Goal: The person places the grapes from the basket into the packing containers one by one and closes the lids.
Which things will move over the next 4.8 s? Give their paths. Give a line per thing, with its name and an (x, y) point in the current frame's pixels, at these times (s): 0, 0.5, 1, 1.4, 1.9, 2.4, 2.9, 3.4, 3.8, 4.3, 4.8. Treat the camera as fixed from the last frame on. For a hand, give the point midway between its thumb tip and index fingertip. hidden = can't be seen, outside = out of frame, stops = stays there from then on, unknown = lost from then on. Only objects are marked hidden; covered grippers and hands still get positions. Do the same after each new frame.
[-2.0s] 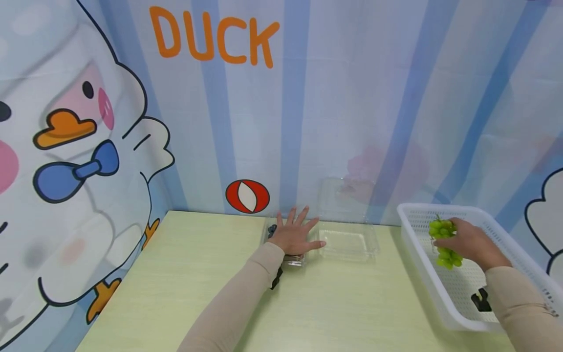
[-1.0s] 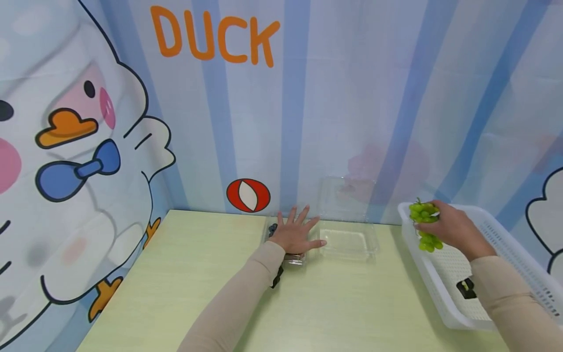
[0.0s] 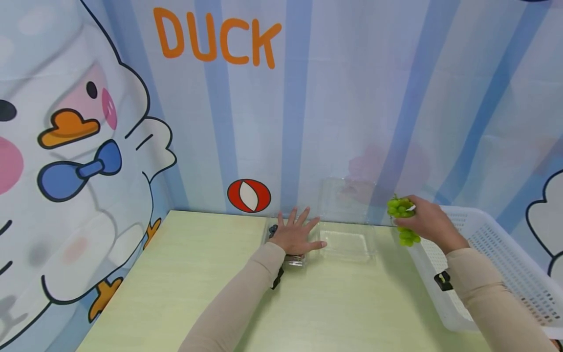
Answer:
bunch of green grapes: (403, 220) (393, 220) (383, 219) (378, 218) (372, 219) (368, 219) (362, 220) (357, 222) (355, 224) (353, 227) (348, 229)
right hand: (388, 208) (377, 207) (367, 206) (364, 207) (358, 208) (354, 209) (349, 211) (345, 213) (343, 216) (340, 217) (337, 220)

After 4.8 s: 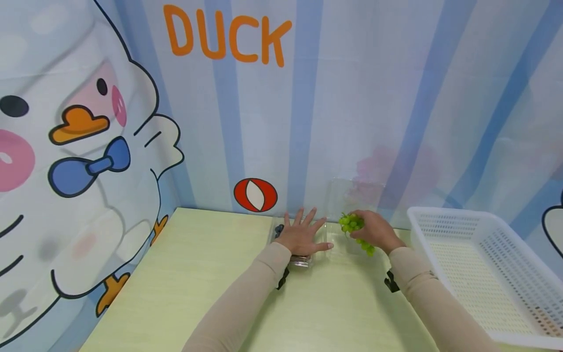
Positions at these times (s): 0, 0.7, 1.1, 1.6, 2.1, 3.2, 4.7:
bunch of green grapes: (355, 231) (353, 232) (351, 234) (350, 234) (348, 235) (344, 238) (345, 239)
right hand: (343, 221) (342, 224) (340, 225) (339, 226) (338, 228) (336, 235) (338, 234)

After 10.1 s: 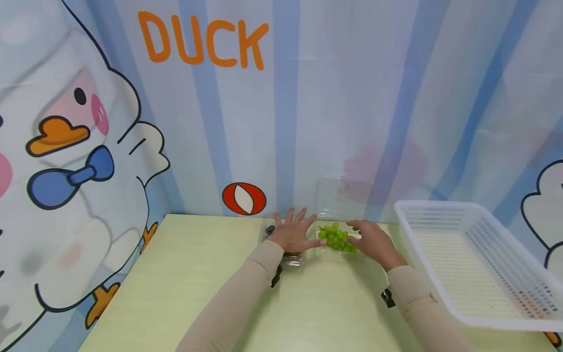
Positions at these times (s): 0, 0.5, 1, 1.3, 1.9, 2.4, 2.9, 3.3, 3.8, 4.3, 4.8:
right hand: (340, 227) (352, 227) (365, 239) (365, 247) stops

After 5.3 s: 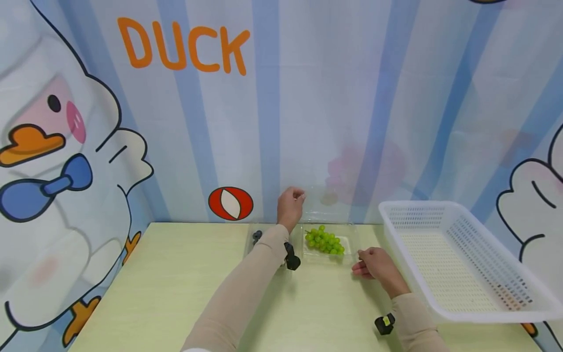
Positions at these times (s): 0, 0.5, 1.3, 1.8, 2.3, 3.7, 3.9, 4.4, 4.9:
clear clamshell container with sticker on lid: (328, 230) (327, 231) (327, 233) (328, 234) (328, 237) (329, 240) stops
left hand: (302, 192) (302, 196) (302, 201) (301, 206) (301, 213) (300, 231) (299, 233) (299, 237) (299, 238)

